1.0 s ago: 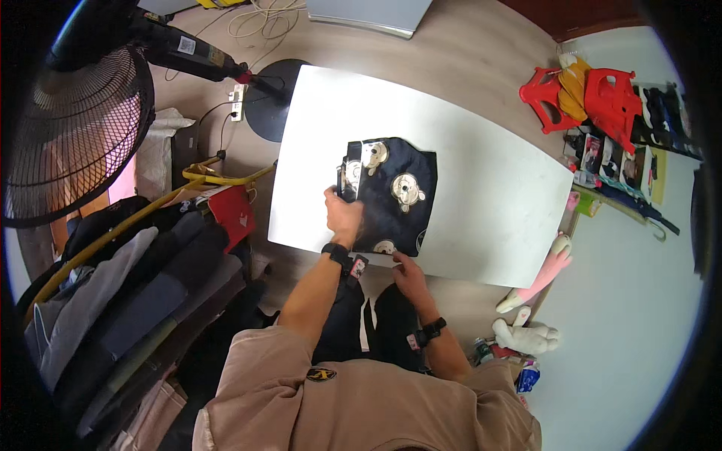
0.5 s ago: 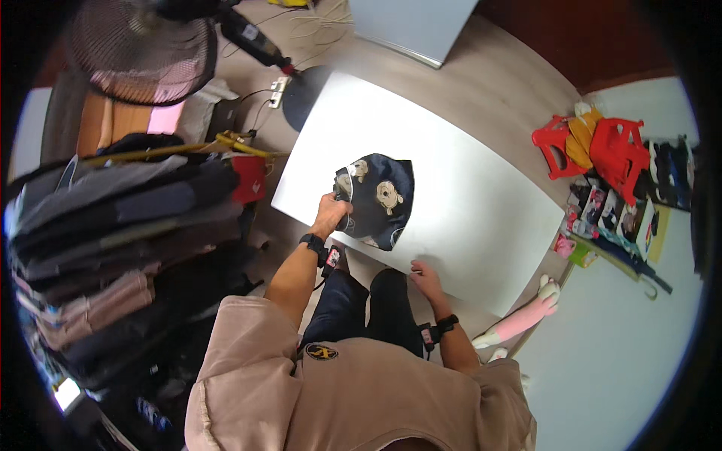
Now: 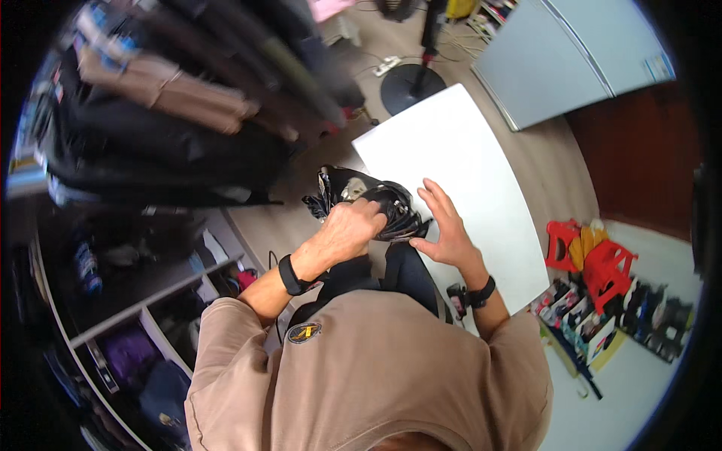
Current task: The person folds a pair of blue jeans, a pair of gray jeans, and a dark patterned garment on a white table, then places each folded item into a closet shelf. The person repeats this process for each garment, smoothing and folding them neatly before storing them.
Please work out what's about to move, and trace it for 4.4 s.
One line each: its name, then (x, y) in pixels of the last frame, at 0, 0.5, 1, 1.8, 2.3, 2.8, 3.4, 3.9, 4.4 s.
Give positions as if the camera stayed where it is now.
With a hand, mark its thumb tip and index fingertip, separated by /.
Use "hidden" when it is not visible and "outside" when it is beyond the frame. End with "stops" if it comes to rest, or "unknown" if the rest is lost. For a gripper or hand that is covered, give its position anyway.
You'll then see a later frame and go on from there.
dark bear-patterned garment: (367, 203) (272, 279) (234, 272) (77, 383) hidden hidden hidden hidden hidden
left hand: (364, 233)/(369, 225) (267, 293)/(261, 279) (241, 308)/(237, 295) (68, 392)/(61, 377) unknown
right hand: (416, 235)/(422, 189) (301, 292)/(295, 281) (259, 269)/(245, 268) (63, 316)/(49, 316) unknown

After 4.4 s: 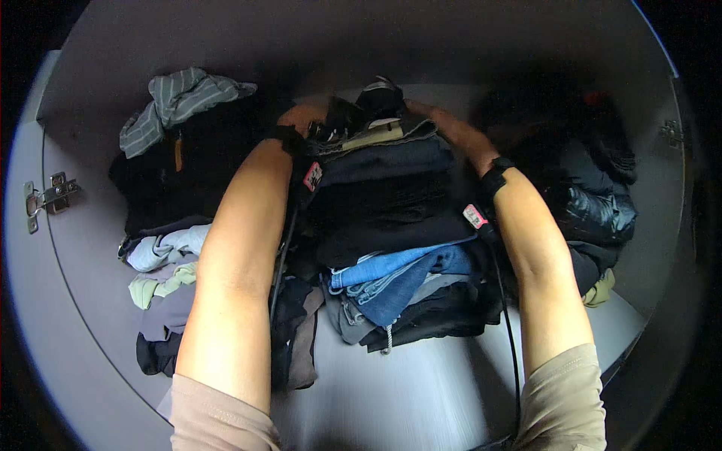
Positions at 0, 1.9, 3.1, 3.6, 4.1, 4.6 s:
gray closet door: (45, 299) (45, 299) (45, 299) (184, 434) outside (339, 400)
right hand: (407, 104)/(397, 108) (468, 418)/(470, 396) (530, 350)/(530, 323) unknown

